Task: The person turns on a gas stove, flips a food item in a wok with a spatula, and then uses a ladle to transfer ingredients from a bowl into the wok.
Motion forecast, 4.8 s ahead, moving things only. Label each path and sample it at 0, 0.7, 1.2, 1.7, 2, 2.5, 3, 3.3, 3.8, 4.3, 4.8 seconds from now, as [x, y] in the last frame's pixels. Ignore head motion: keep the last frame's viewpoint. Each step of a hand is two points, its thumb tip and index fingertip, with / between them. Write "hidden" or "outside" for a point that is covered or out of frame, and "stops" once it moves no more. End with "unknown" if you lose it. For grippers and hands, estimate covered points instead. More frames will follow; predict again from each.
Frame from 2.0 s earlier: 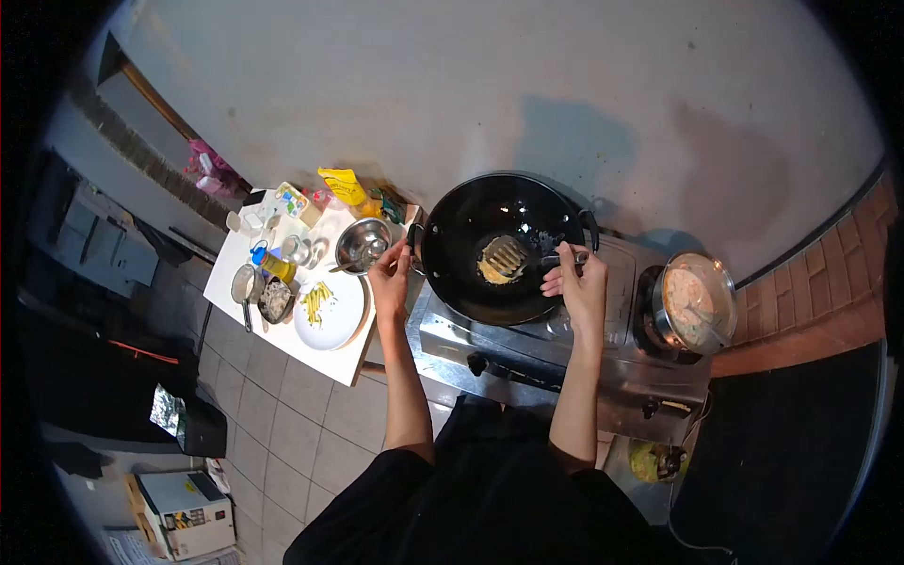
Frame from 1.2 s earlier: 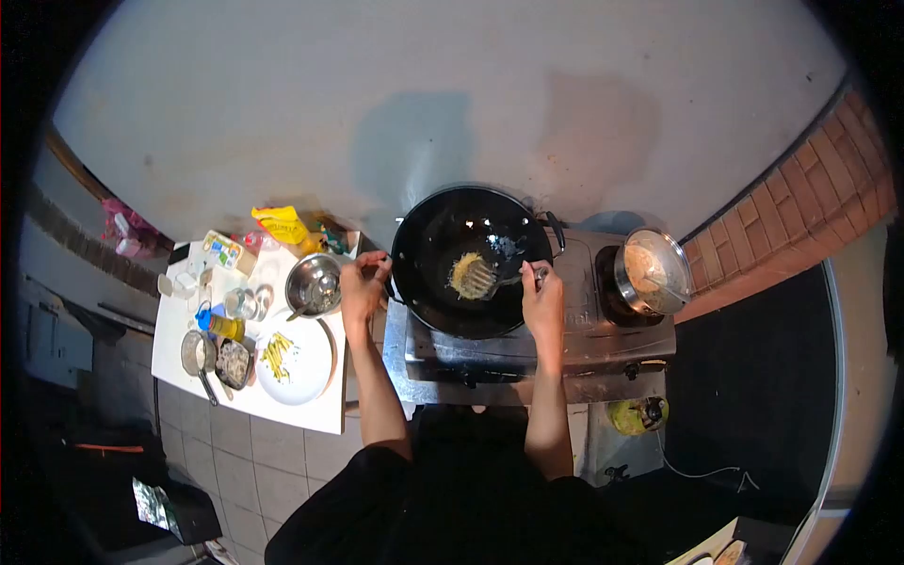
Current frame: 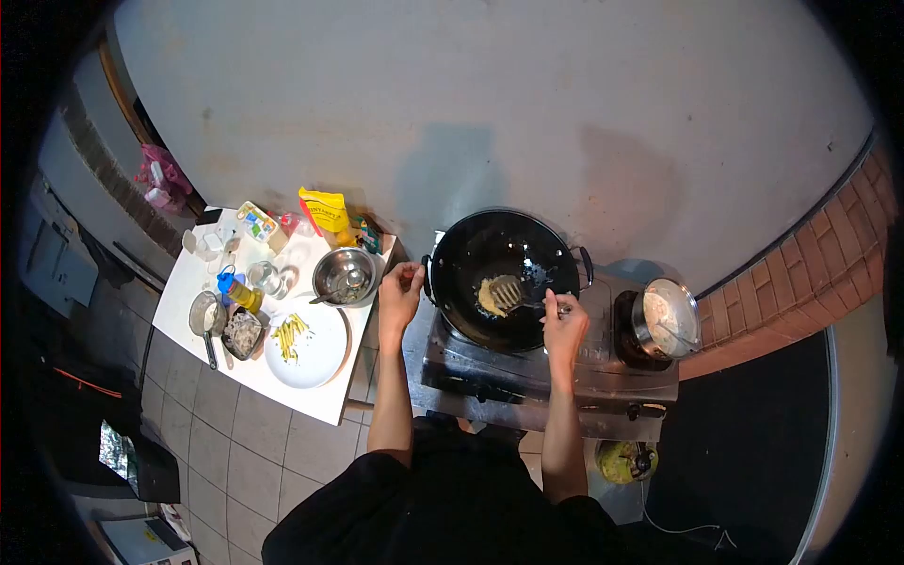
slotted spatula: [523, 299] [531, 290] [570, 310] [570, 333] stops
left hand: [422, 267]/[418, 262] [423, 279]/[418, 277] [429, 268]/[420, 270] [425, 269]/[415, 270] [428, 268]/[418, 272] [392, 292]/[365, 272] [425, 442]/[410, 422] [435, 492]/[427, 470] [450, 510]/[452, 493] stops
right hand: [553, 286]/[550, 300] [554, 291]/[552, 294] [594, 339]/[593, 322] [610, 372]/[611, 358] [606, 365]/[611, 353] [592, 394]/[602, 380] [490, 416]/[500, 403] [476, 397]/[489, 396] [475, 386]/[490, 387] stops

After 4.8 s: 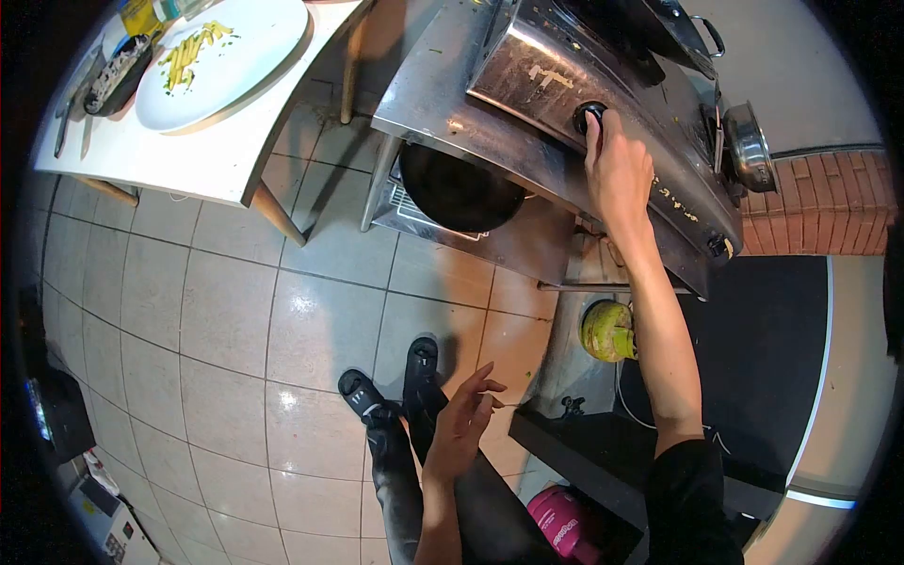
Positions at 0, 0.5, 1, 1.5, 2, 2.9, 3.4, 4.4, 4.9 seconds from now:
left hand: [491, 398]/[490, 363] [489, 392]/[489, 359] [490, 370]/[492, 337] [474, 373]/[476, 339] [456, 387]/[460, 358] [463, 393]/[467, 368] [462, 392]/[466, 365] [472, 392]/[475, 366] [457, 388]/[457, 355]
right hand: [592, 115]/[605, 128] [602, 109]/[604, 134] [590, 119]/[595, 134] [597, 128]/[597, 126] [595, 121]/[607, 122] [593, 117]/[605, 118] [593, 117]/[606, 122] [591, 115]/[604, 120] [606, 175]/[633, 173]

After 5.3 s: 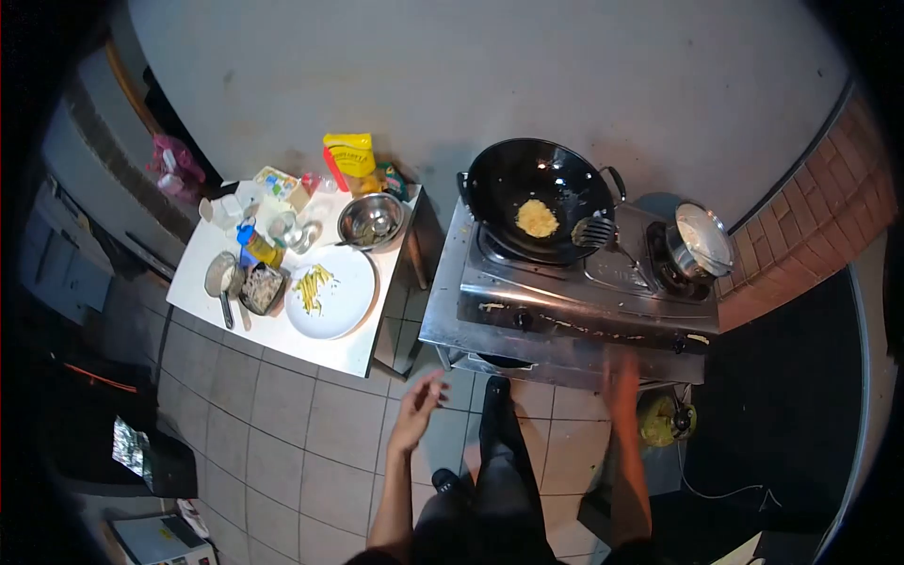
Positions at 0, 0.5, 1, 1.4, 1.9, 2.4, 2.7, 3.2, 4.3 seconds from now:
slotted spatula: [613, 244] [613, 244] [603, 218] [612, 222] [602, 211] [594, 190] [598, 184] [589, 190] [585, 204]
left hand: [439, 383]/[441, 367] [456, 222]/[456, 215] [459, 195]/[459, 192] [466, 192]/[457, 188] [462, 188]/[460, 194] [461, 189]/[457, 196] [462, 187]/[458, 194] [463, 190]/[459, 197] [468, 195]/[462, 204]
right hand: [610, 358]/[623, 344] [637, 283]/[644, 266] [651, 265]/[660, 256] [647, 220]/[657, 228] [627, 184]/[631, 189] [631, 179]/[632, 184] [617, 180]/[618, 179] [606, 179]/[604, 177] [605, 190]/[603, 196]

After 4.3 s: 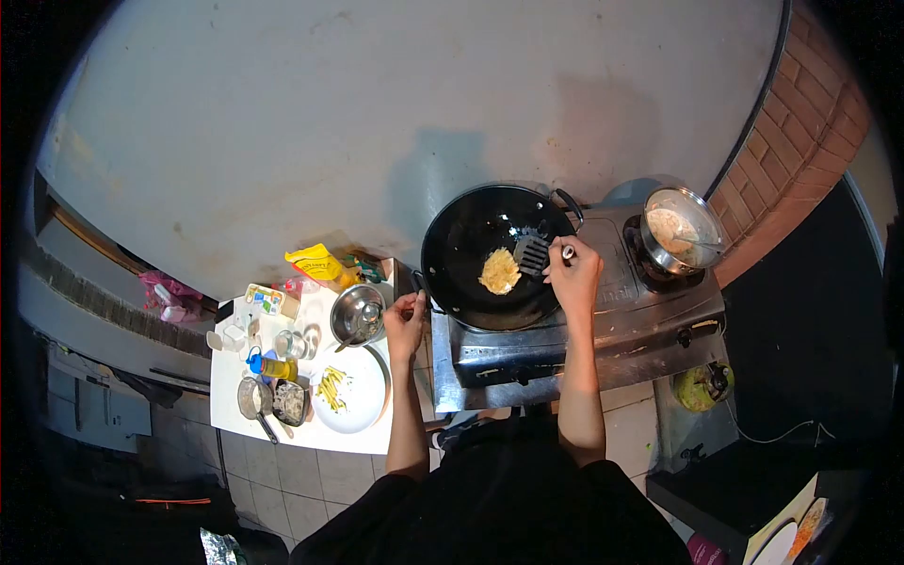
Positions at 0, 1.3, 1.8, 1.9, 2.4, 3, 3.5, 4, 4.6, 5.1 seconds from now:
slotted spatula: [541, 256] [501, 260] [534, 258] [529, 260] [522, 266] [524, 262] [534, 256] [519, 266] [522, 256] [520, 253]
golden fritter: [499, 271] [479, 280] [482, 279] [482, 279] [482, 279] [483, 278] [493, 276] [479, 279] stops
right hand: [555, 239]/[555, 246] [516, 244]/[515, 249] [545, 242]/[547, 247] [540, 245]/[541, 249] [536, 241]/[534, 251] [537, 240]/[536, 248] [546, 242]/[548, 246] [539, 235]/[536, 248] [540, 233]/[538, 241] [533, 238]/[531, 241]

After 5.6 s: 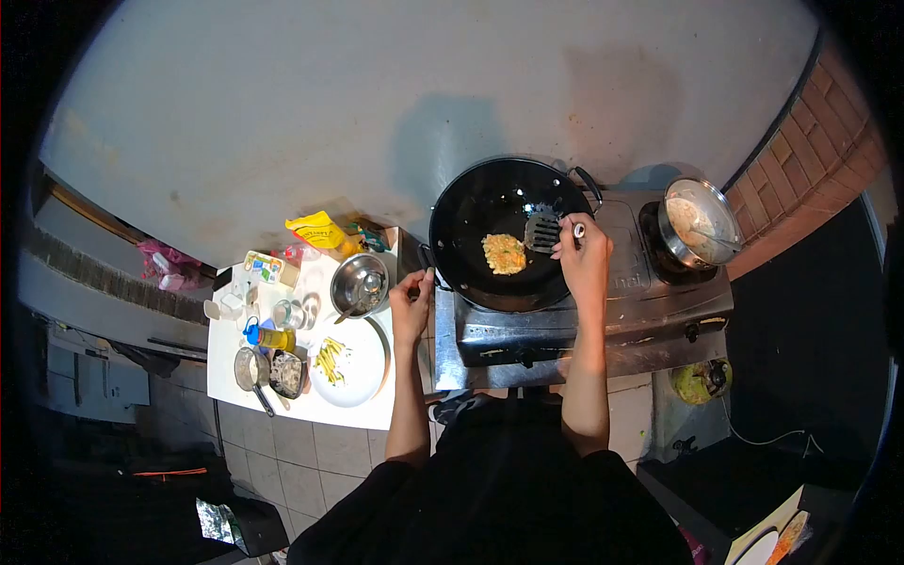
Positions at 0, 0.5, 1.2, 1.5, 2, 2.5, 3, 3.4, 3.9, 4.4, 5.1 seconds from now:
slotted spatula: [549, 233] [528, 250] [529, 256] [545, 250] [533, 251] [532, 253] [532, 253] [529, 251] [530, 250] [534, 257] [528, 254]
right hand: [565, 217]/[563, 220] [559, 224]/[556, 233] [562, 229]/[561, 240] [572, 222]/[565, 240] [555, 228]/[558, 243] [557, 229]/[558, 240] [556, 226]/[558, 238] [557, 220]/[561, 240] stops

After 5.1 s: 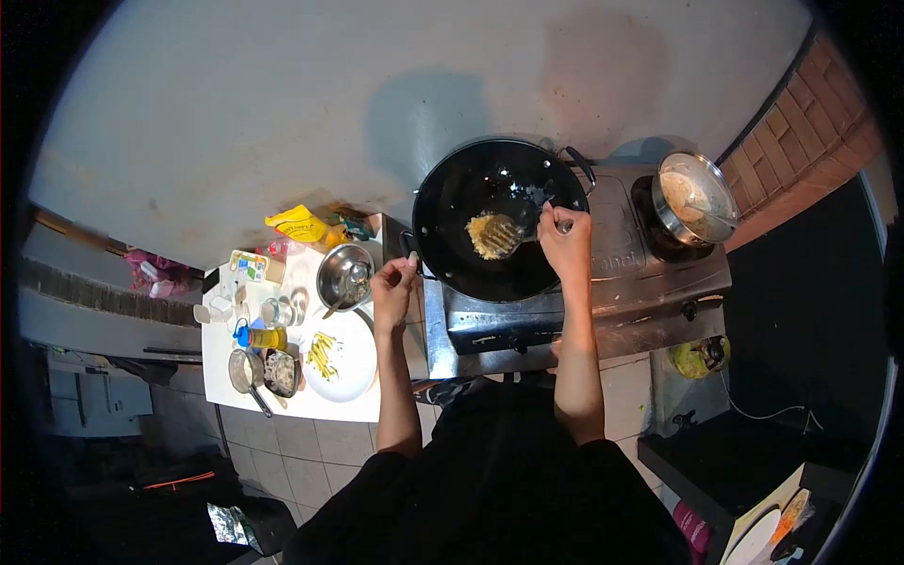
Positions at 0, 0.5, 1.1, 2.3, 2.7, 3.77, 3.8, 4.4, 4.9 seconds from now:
slotted spatula: [516, 237] [515, 243] [523, 229] [533, 228] [519, 236] [545, 235] [544, 236] [528, 235] [524, 235]
golden fritter: [487, 236] [485, 246] [496, 228] [490, 235] [488, 236] [493, 239] [492, 239] [473, 235] [470, 229]
right hand: [545, 203]/[552, 227] [545, 207]/[549, 227] [540, 206]/[542, 224] [555, 199]/[553, 219] [538, 207]/[540, 229] [547, 222]/[563, 228] [546, 223]/[561, 227] [540, 203]/[555, 208] [544, 201]/[555, 206]

